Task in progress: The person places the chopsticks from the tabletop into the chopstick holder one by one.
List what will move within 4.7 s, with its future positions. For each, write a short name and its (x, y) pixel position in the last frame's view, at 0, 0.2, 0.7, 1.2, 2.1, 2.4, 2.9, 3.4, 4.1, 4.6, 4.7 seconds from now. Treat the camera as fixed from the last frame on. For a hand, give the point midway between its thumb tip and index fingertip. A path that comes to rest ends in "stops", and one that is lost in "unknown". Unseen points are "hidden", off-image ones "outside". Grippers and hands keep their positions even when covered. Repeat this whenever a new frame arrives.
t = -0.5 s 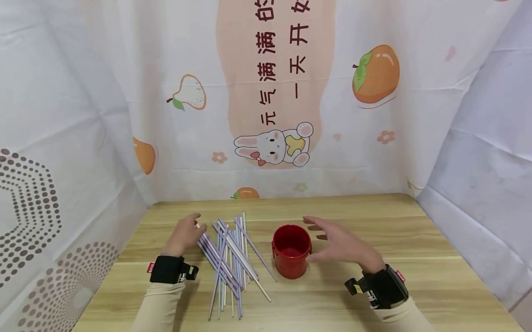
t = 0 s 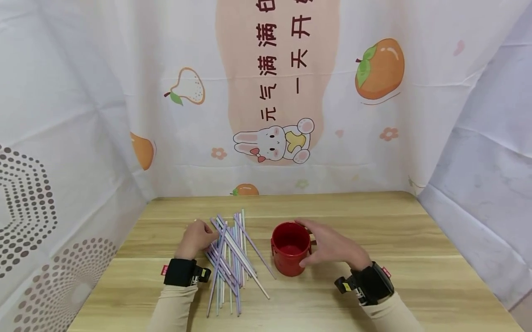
purple chopstick: hidden (220, 261) (219, 261) (203, 245) (249, 197) (268, 206) (284, 223) (285, 224) (289, 223) stops
left hand: (218, 240) (223, 245) (218, 244) (206, 217) (241, 179) (265, 187) (285, 209) (292, 210) (272, 210) (215, 221) (207, 225)

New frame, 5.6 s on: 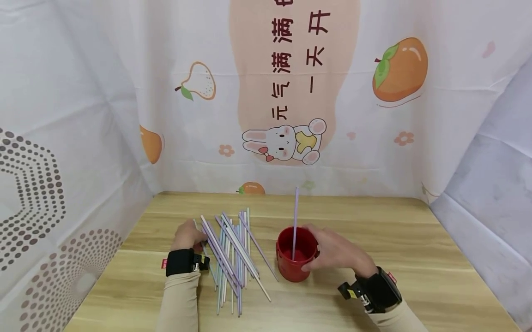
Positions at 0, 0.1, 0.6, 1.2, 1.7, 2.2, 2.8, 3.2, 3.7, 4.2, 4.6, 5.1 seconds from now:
light blue chopstick: (205, 255) (206, 256) (200, 242) (218, 217) (227, 207) (260, 201) (278, 210) (282, 213) (288, 222) (293, 226) (299, 226) (299, 226)
left hand: (204, 240) (204, 240) (197, 227) (217, 199) (228, 194) (262, 189) (279, 192) (286, 199) (294, 212) (299, 219) (294, 215) (237, 209)

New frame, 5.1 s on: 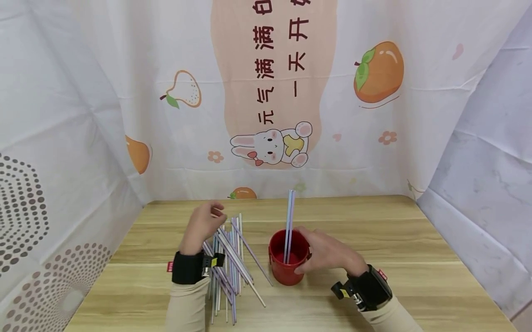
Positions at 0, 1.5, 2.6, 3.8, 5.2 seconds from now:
purple chopstick: hidden (200, 268) (221, 218) (276, 223) (285, 229)
left hand: (228, 214) (198, 248) (219, 191) (281, 199) (265, 213)

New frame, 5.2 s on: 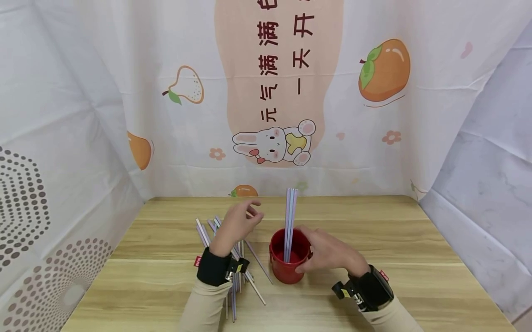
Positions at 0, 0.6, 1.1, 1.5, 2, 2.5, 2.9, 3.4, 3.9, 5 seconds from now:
purple chopstick: hidden (217, 267) (211, 265) (206, 264) (224, 242) (262, 213) (279, 211) (281, 214) (282, 226) (287, 228)
left hand: (266, 212) (211, 232) unknown

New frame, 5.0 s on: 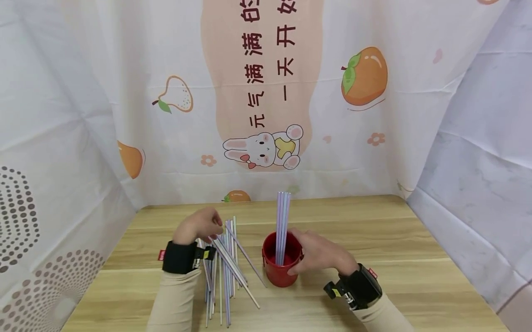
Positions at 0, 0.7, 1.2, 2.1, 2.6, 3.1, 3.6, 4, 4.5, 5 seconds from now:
white chopstick: hidden (204, 257) (203, 257) (198, 256) (186, 245) (189, 216) (221, 196) (252, 197) (269, 221) (272, 230)
left hand: (225, 230) (201, 244) (200, 250) (200, 246) (189, 237) (190, 208) (224, 190) (255, 189) (275, 212) (277, 226)

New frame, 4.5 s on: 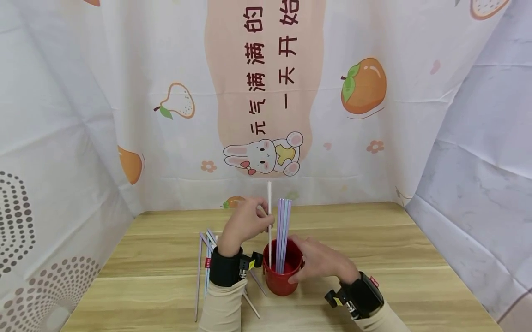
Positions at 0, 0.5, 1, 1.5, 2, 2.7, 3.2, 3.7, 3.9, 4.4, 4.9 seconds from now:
white chopstick: (270, 227) (273, 236) stops
purple chopstick: (199, 276) (199, 276) (199, 276) (199, 276) (199, 276) (197, 276) (197, 275) (185, 273) (180, 267) (192, 238) (213, 217)
left hand: (276, 218) (278, 232) (279, 236) (243, 230) (198, 248) (201, 257) (199, 256) (187, 255) (181, 253) (195, 225) (213, 204)

